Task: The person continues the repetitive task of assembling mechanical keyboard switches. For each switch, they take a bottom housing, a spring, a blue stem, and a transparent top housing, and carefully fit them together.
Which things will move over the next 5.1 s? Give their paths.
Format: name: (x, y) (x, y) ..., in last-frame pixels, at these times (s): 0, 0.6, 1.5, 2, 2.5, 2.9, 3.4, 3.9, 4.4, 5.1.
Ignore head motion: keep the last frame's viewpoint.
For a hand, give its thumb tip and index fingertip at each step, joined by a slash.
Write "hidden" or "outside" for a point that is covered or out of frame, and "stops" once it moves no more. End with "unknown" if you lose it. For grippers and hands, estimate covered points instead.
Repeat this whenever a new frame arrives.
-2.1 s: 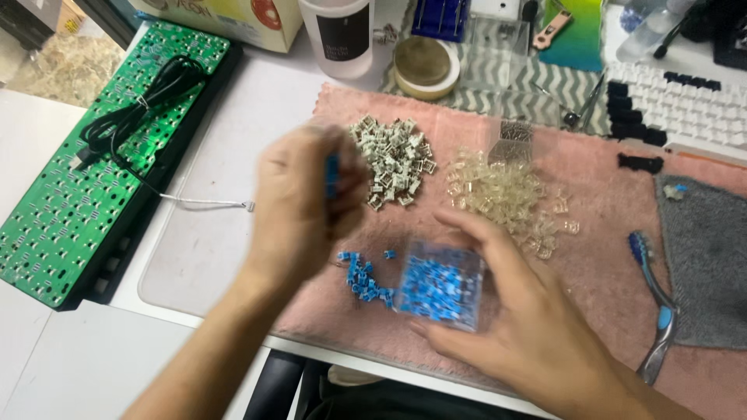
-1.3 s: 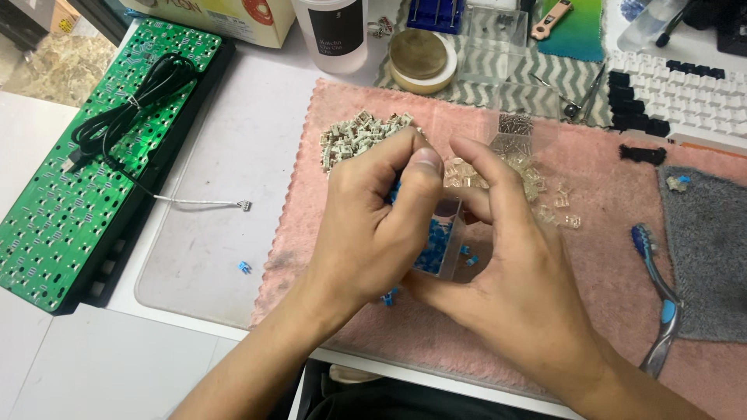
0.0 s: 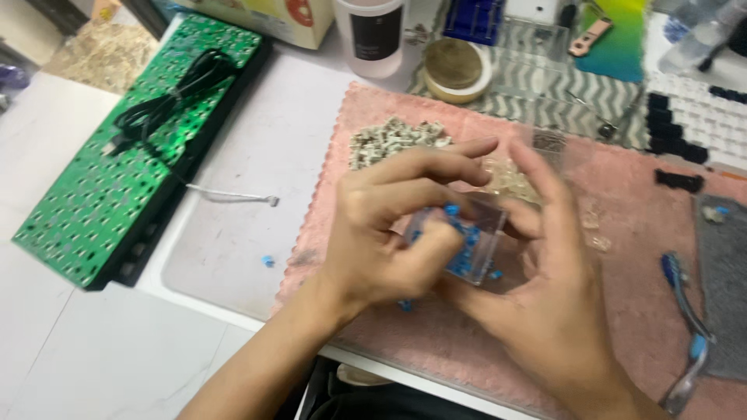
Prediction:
clear plastic box of blue stems: (460, 237) (513, 273) (487, 337) stops
bunch of blue switch stems: (385, 280) (385, 280) (385, 280) (385, 280) (385, 271) (390, 267) (399, 265) (483, 300) hidden hidden
left hand: (438, 225)/(476, 227) (273, 277)/(279, 251) (484, 344)/(490, 294) (392, 335)/(375, 234) (358, 307)/(351, 209) (375, 308)/(363, 216) (365, 302)/(367, 218) (370, 294)/(382, 226) (369, 290)/(382, 233) (337, 285)/(357, 228)
right hand: (434, 277)/(515, 149) (485, 319)/(550, 200) (562, 307)/(533, 245) (397, 337)/(379, 274) (388, 316)/(377, 274) (393, 293)/(386, 277) (403, 290)/(397, 279) (474, 324)/(471, 317) (424, 292)/(375, 275) (382, 277)/(394, 277)

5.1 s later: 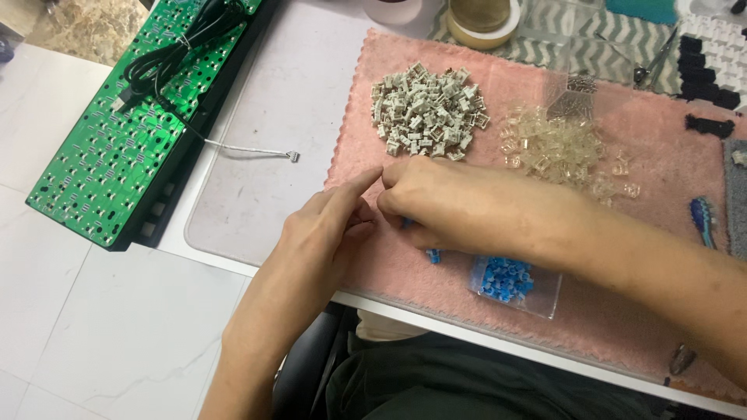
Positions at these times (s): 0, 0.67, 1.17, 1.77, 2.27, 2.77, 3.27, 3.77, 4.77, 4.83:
small cluster of blue switch stems: (434, 223) (434, 223) (432, 228) (443, 221) (457, 202) (494, 259) hidden hidden hidden hidden
left hand: (362, 237)/(382, 178) (357, 218)/(394, 209) (339, 196)/(350, 171) (345, 172)/(354, 153) (431, 258)/(417, 241) (443, 276)/(425, 261) (412, 277)/(412, 268) (393, 269)/(394, 263) (449, 233)/(412, 251) (433, 253)/(435, 233)
right hand: (404, 230)/(416, 230) (505, 224)/(485, 209) (466, 237)/(435, 248) (466, 241)/(452, 247) (469, 228)/(474, 216) (535, 297)/(507, 284) (455, 267)/(459, 261) (450, 256)/(462, 254) (566, 308)/(542, 220) (538, 343)/(512, 226)

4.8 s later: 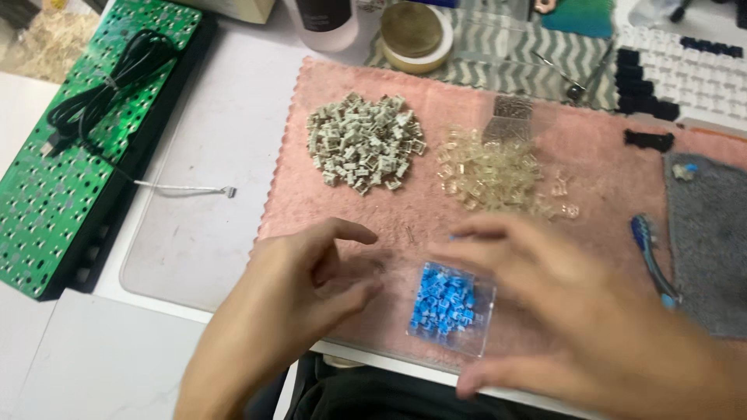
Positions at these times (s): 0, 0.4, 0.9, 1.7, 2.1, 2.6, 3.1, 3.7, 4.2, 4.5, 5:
clear plastic box of blue stems: (451, 308) (429, 208) (518, 178) (590, 126) stops
blue switch stem: hidden hidden (464, 250) (464, 250) (464, 250) (464, 250) (464, 250) (464, 250) (488, 256) (544, 247) (552, 262)
small metal spring: hidden hidden hidden hidden hidden hidden hidden (616, 213) (612, 238) (628, 250) (580, 256)
left hand: (365, 289)/(367, 268) (373, 275)/(366, 278) (352, 270)/(337, 273) (399, 253)/(402, 232) (399, 217)/(410, 214) (435, 61)/(458, 104) (532, 92)/(539, 117) (485, 207)/(486, 198) (501, 265)/(502, 262) (548, 259)/(563, 240) (547, 278)/(550, 261)
right hand: (462, 385)/(430, 264) (417, 265)/(388, 171) (509, 233)/(499, 118) (609, 166)/(614, 56) (547, 209)/(550, 182) (416, 259)/(417, 244) (431, 264)/(431, 258) (629, 221)/(614, 204) (623, 250)/(628, 244) (637, 273)/(633, 257) (596, 272)/(594, 260)

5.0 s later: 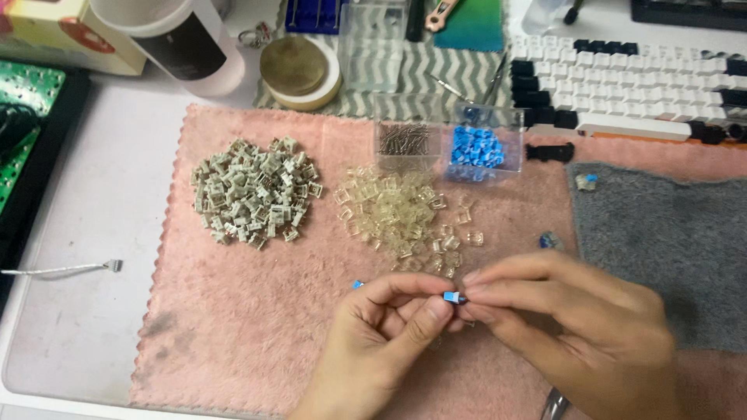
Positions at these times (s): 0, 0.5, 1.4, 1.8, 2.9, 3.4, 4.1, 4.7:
blue switch stem: (451, 297) (456, 296) (469, 287) (462, 316) (438, 336) (442, 335) (446, 345) (440, 339)
transparent top housing: hidden hidden hidden (443, 319) (446, 340) (449, 340) (453, 349) (448, 343)
left hand: (444, 317)/(451, 295) (449, 318)/(458, 294) (439, 353)/(429, 344) (449, 350)/(438, 322) (444, 363)/(427, 339) (451, 369)/(431, 335) (457, 378)/(439, 342) (453, 372)/(437, 340)
right hand: (478, 315)/(474, 302) (467, 316)/(468, 299) (472, 301)/(477, 288) (471, 329)/(470, 319) (470, 366)/(453, 345) (467, 366)/(462, 340) (472, 364)/(463, 352) (463, 357)/(460, 349)

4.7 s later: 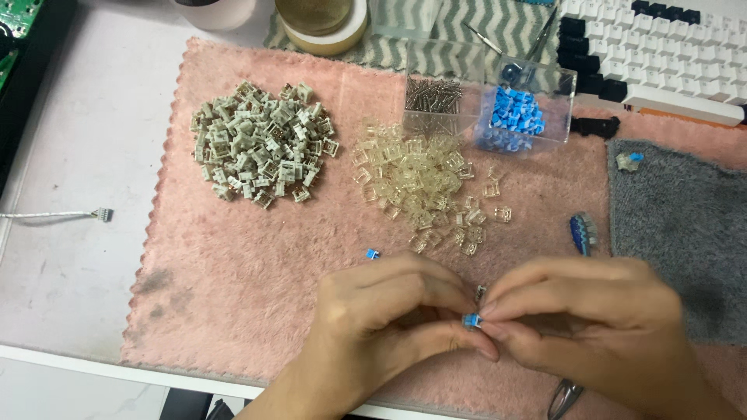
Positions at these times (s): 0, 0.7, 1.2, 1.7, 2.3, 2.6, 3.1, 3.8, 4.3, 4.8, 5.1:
blue switch stem: (470, 320) (479, 325) (483, 313) (488, 311) (486, 308) (488, 309) (475, 297) (475, 297) (465, 282) (466, 290) (463, 289)
small metal spring: hidden hidden hidden hidden hidden hidden (491, 303) (493, 297) (483, 283) (483, 291) (482, 290)
transparent top housing: (469, 323) hidden hidden (486, 317) (482, 310) (480, 306) (476, 300) (479, 299) (467, 284) (468, 292) (465, 292)
off-white bottom housing: (481, 292) (481, 292) hidden hidden hidden hidden hidden hidden hidden (527, 294) (521, 281)
left hand: (488, 357)/(470, 321) (497, 371)/(495, 324) (485, 336)/(494, 307) (494, 343)/(489, 318) (487, 335)/(490, 317) (487, 331)/(490, 317) (482, 330)/(474, 299) (477, 330)/(474, 291) (466, 321)/(462, 276) (465, 330)/(461, 287) (466, 328)/(461, 285)
right hand: (490, 339)/(488, 331) (496, 332)/(507, 318) (491, 327)/(502, 308) (492, 324)/(506, 314) (491, 324)/(501, 320) (489, 324)/(502, 318) (503, 319)/(493, 301) (512, 308)/(506, 286) (491, 320)/(490, 302) (524, 334)/(512, 287) (529, 303)/(519, 262)

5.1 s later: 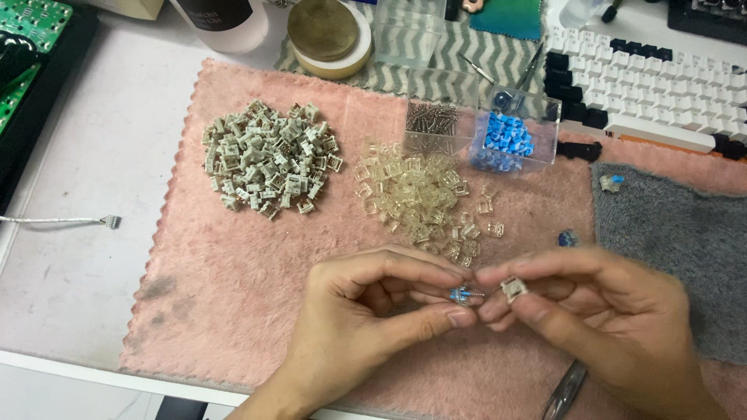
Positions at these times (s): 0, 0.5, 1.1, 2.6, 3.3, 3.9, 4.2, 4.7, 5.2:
blue switch stem: (460, 294) (456, 297) (457, 298) (478, 304) (479, 311) (477, 338) (479, 316) (470, 318) (473, 309)
transparent top housing: (462, 296) (460, 299) (463, 298) (482, 305) (485, 312) (480, 339) (483, 314) (476, 318) (478, 308)
off-white bottom housing: (514, 289) (503, 283) (494, 295) (493, 304) (495, 311) (486, 342) (491, 312) (485, 318) (487, 306)
left hand: (463, 331)/(459, 290) (466, 327)/(459, 295) (469, 331)/(463, 295) (466, 329)/(472, 310) (467, 333)/(473, 300) (471, 354)/(471, 322) (477, 338)/(470, 302) (478, 336)/(471, 302) (475, 328)/(468, 287)
right hand: (521, 310)/(512, 272) (513, 312)/(495, 275) (502, 314)/(493, 288) (492, 338)/(500, 298) (498, 331)/(498, 303) (500, 355)/(481, 337) (499, 331)/(494, 313) (492, 328)/(490, 315) (495, 334)/(489, 304)

